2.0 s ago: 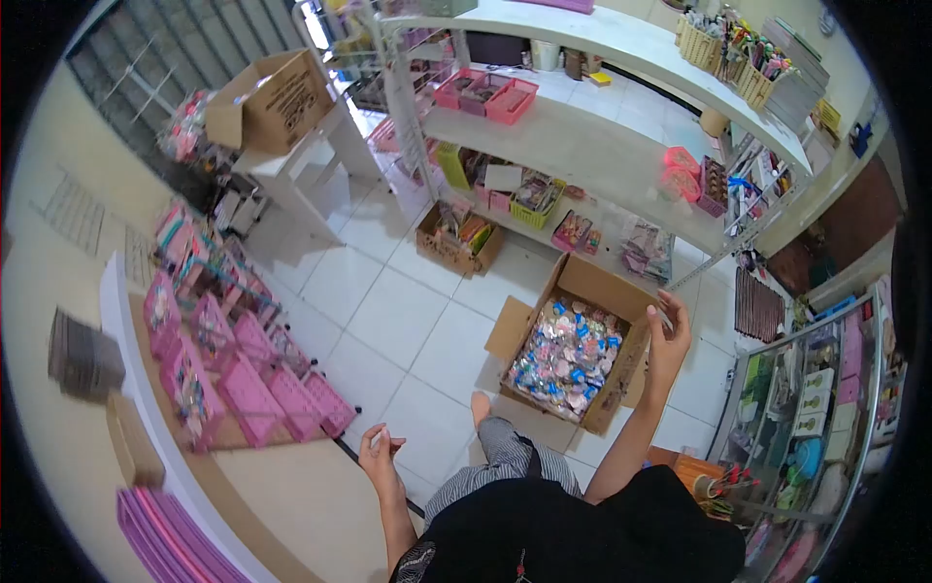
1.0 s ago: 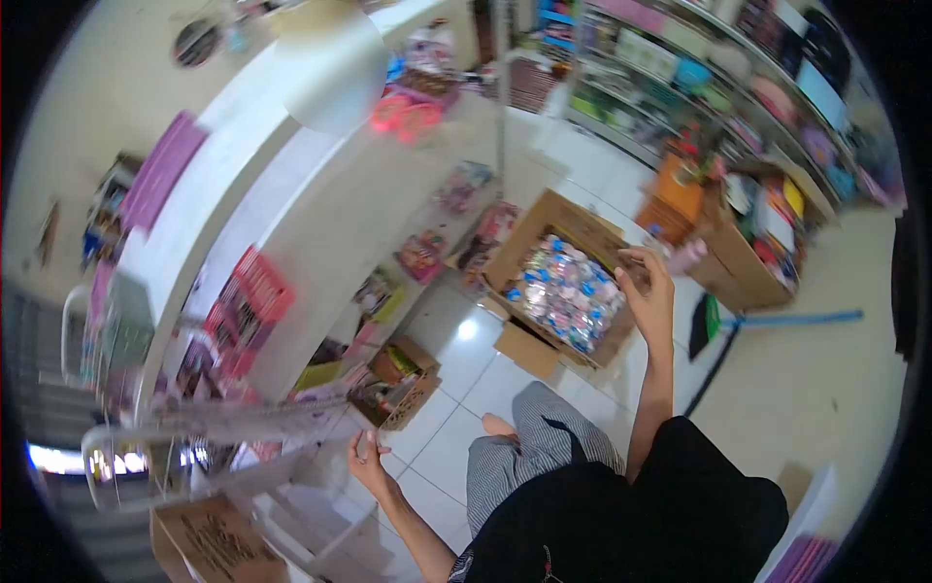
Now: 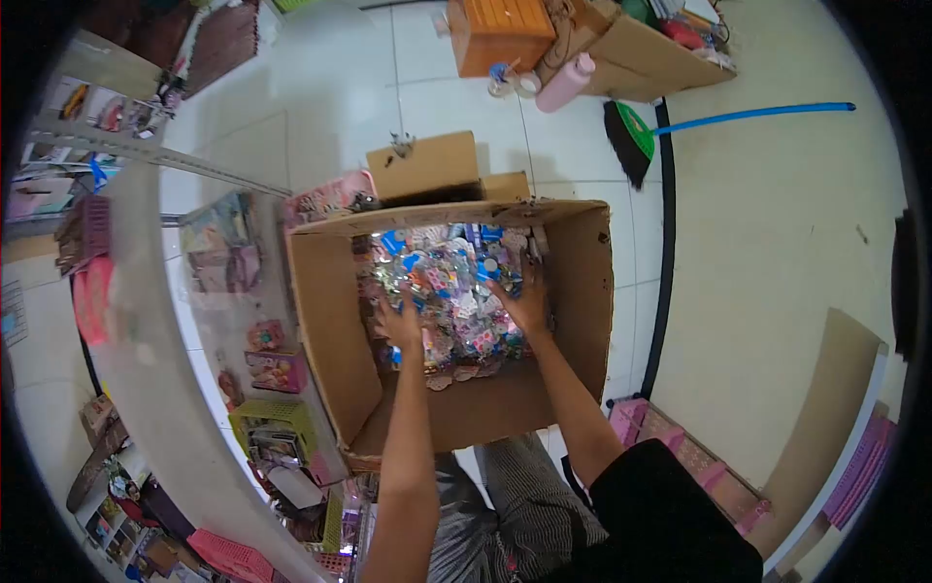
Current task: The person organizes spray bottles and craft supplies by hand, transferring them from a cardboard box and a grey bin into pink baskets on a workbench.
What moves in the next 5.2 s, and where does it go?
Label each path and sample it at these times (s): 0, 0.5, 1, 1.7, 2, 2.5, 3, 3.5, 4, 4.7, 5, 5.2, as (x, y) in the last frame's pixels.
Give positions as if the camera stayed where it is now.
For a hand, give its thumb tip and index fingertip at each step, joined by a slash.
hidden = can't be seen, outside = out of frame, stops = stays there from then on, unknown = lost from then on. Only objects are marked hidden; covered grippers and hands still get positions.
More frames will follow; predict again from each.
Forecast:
bunch of plastic accessory packets: (463, 296) (459, 290) (447, 289) (466, 309) (503, 383) outside hidden hidden hidden hidden hidden hidden
left hand: (407, 285)/(380, 289) (428, 272)/(407, 272) (426, 276)/(422, 271) (437, 331)/(438, 308) (469, 429)/(453, 374) unknown
right hand: (488, 287)/(523, 252) (460, 283)/(491, 253) (430, 284)/(450, 251) (453, 340)/(479, 299) (480, 482)/(538, 413) unknown

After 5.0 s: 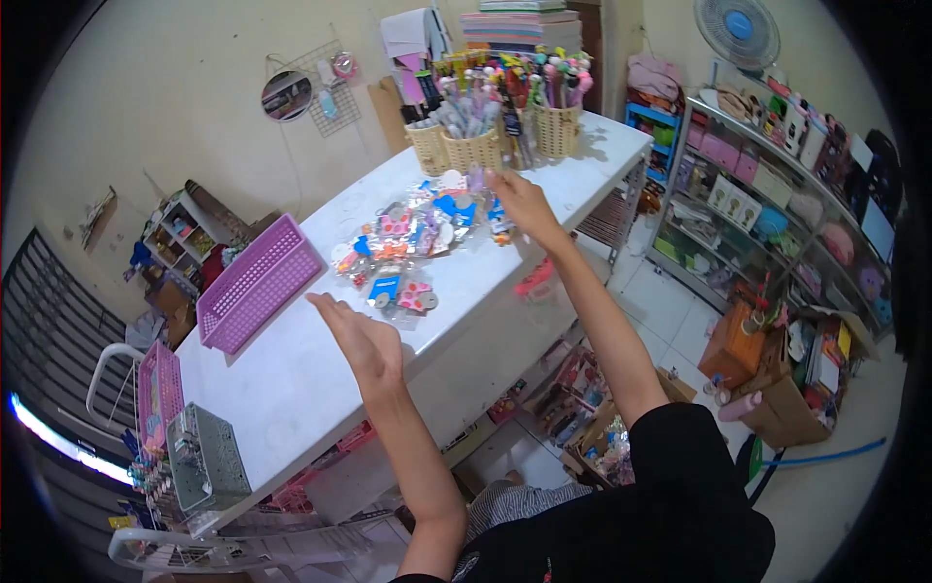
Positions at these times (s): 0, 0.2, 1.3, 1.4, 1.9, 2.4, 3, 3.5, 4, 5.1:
small bottle with yellow label: hidden hidden hidden hidden hidden (658, 459) (657, 461) (680, 446) (570, 335) (515, 331)
white spray bottle with grey label: hidden hidden hidden hidden (665, 435) (665, 435) (658, 433) (657, 427) (573, 374) (508, 333)
small beige bottle: hidden hidden hidden hidden hidden (633, 446) (631, 441) (592, 422) (533, 390) (493, 346)
left hand: (309, 294)/(327, 299) (352, 298)/(343, 292) (662, 398)/(659, 391) (642, 419)/(639, 419) (626, 451)/(628, 444) (635, 451)/(624, 452) (647, 455)/(625, 455) (643, 452)/(636, 443) (554, 393)/(545, 389) (502, 347)/(495, 341)
right hand: (487, 171)/(493, 185) (526, 183)/(526, 169) (699, 429)/(700, 424) (686, 446)/(685, 445) (649, 456)/(653, 459) (655, 471)/(660, 464) (649, 464)/(655, 464) (684, 446)/(685, 446) (567, 339)/(569, 331) (509, 348)/(512, 337)

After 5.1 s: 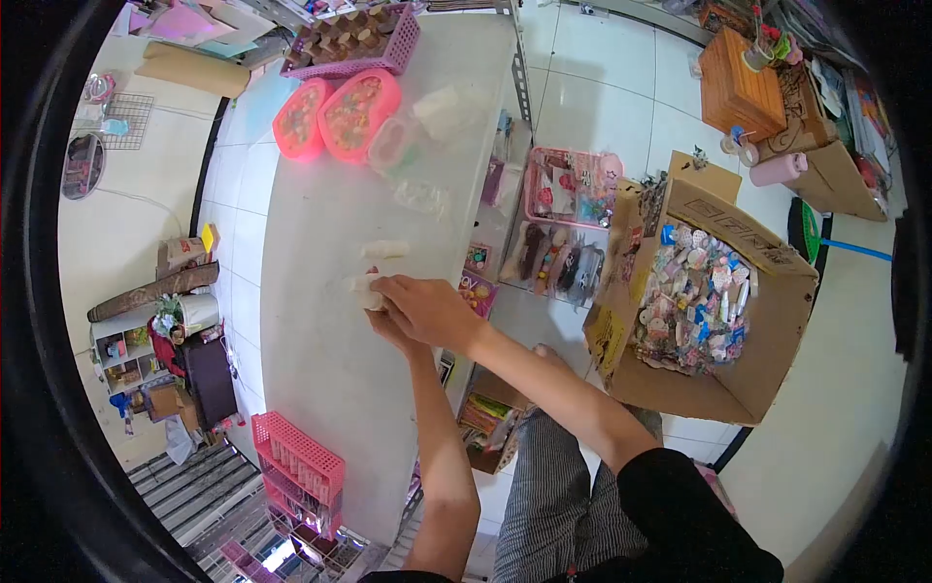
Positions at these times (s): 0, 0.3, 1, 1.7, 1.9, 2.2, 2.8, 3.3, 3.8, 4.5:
white spray bottle with grey label: (366, 281) (372, 287) (352, 307) (348, 270) stops
small beige bottle: (370, 300) (367, 306) (370, 307) (392, 291) stops
white spray bottle: hidden hidden hidden (726, 305) (726, 305) (726, 305) (720, 300) (715, 305) (543, 357) (336, 315)
small pale pink bottle: hidden hidden hidden hidden hidden hidden (718, 311) (708, 318) (674, 297) (377, 325)
left hand: (388, 288)/(373, 281) (400, 300)/(387, 294) (344, 315)/(357, 302) (344, 268)/(329, 273) (339, 277)/(336, 272) (337, 366)/(322, 355) (726, 308)/(715, 302) (723, 306)/(714, 296) (548, 373)/(530, 360) (340, 317)/(326, 316)
right hand: (387, 309)/(378, 285) (380, 323)/(367, 295) (378, 317)/(365, 295) (462, 324)/(472, 282) (640, 318)/(657, 293) (760, 321)/(767, 313) (730, 317)/(727, 318) (711, 326)/(718, 321) (677, 310)/(691, 292) (382, 348)/(371, 328)

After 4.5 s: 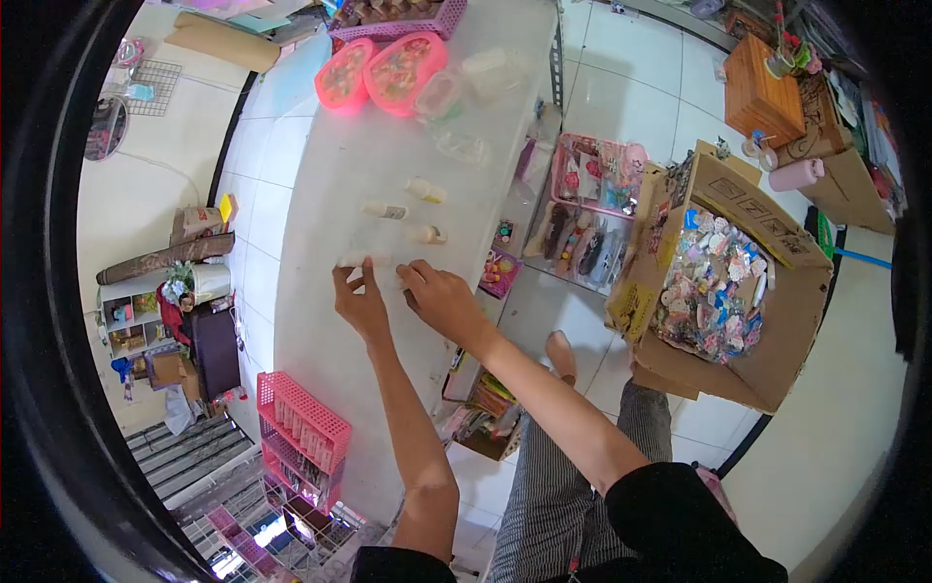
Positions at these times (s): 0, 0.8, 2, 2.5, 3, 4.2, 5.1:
white spray bottle: (364, 262) hidden hidden (395, 268) stops
white bottle with pink label: hidden hidden (743, 313) (525, 366) (360, 313) hidden hidden
small bottle with orange label: hidden (783, 283) (773, 286) (644, 291) (399, 325) hidden hidden
left hand: (370, 260)/(355, 259) (763, 265)/(763, 261) (751, 317)/(740, 311) (515, 399)/(498, 382) (352, 322)/(343, 306) (745, 263)/(748, 245) (721, 243)/(718, 247)
right hand: (412, 294)/(403, 270) (772, 299)/(778, 294) (775, 298)/(778, 295) (648, 316)/(657, 283) (389, 354)/(375, 333) (756, 302)/(763, 290) (741, 270)/(740, 265)

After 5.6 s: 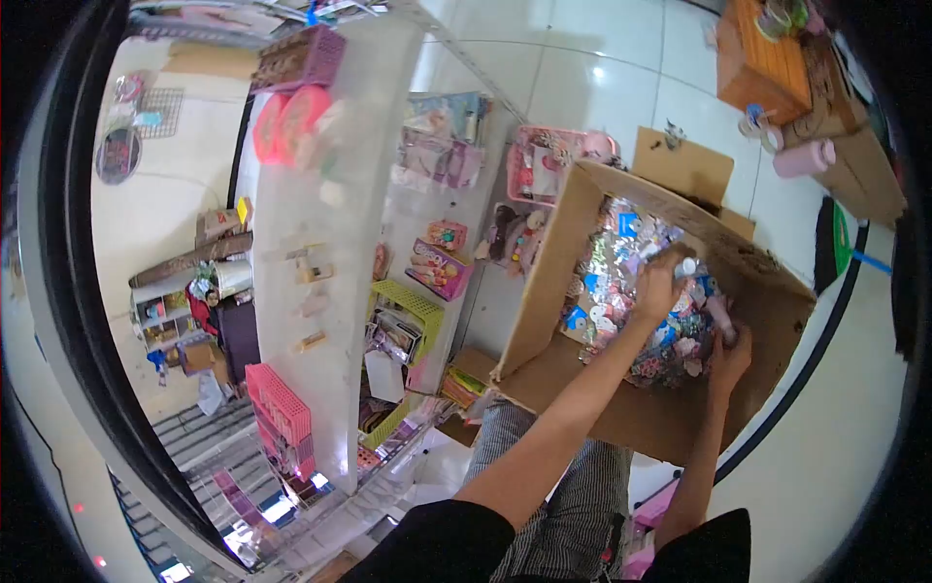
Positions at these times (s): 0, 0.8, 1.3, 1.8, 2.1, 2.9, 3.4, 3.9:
white spray bottle: (684, 267) (295, 387) (296, 356) stops
small lilac bottle: (721, 318) (304, 391) (315, 375) stops
left hand: (685, 277)/(679, 257) (292, 393)/(288, 383) (296, 357)/(292, 347) (252, 360)/(247, 349) (573, 338)/(582, 325) (614, 288)/(629, 276) (620, 342)/(621, 327) (590, 292)/(590, 285)
right hand: (723, 327)/(736, 320) (312, 402)/(303, 382) (324, 381)/(317, 366) (366, 413)/(377, 381) (639, 373)/(650, 365) (707, 326)/(701, 306) (661, 326)/(651, 315) (658, 313)/(656, 305)

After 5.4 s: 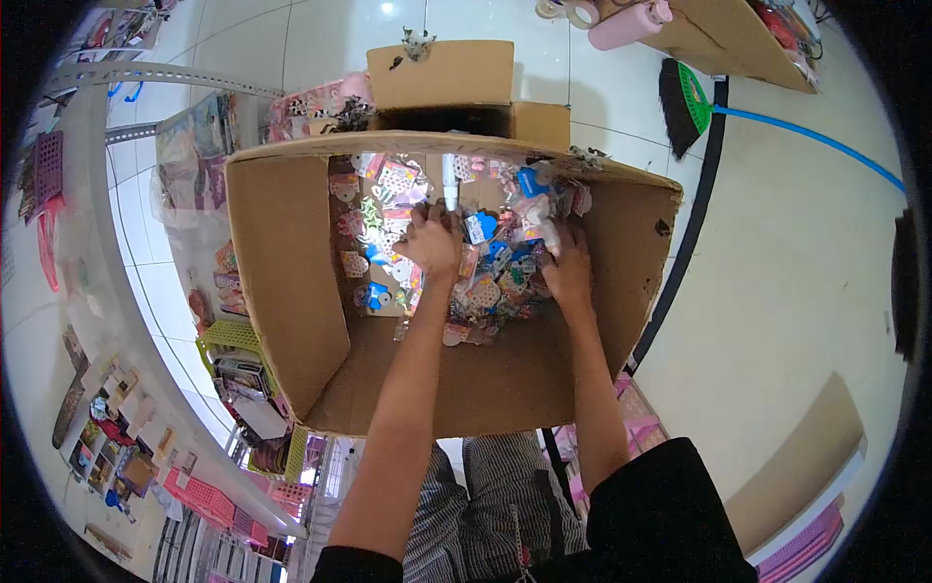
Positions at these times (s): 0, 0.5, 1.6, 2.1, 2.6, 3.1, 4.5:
white spray bottle with dark label: (450, 182) (412, 240) (185, 478) (189, 477) (189, 477) hidden hidden
small pink and white bottle: (550, 238) (559, 272) (206, 490) (207, 487) (207, 487) hidden hidden
bunch of pink and blue accessory packets: hidden hidden hidden hidden (460, 259) (484, 259) (402, 218)
left hand: (454, 218)/(438, 210) (394, 272)/(372, 268) (178, 490)/(183, 496) (179, 496)/(180, 495) (239, 425)/(237, 411) (449, 304)/(415, 270) (380, 267)/(398, 268)
right hand: (548, 255)/(550, 218) (562, 271)/(558, 260) (212, 490)/(200, 484) (256, 519)/(248, 503) (457, 294)/(442, 281) (534, 232)/(555, 212) (412, 258)/(461, 235)

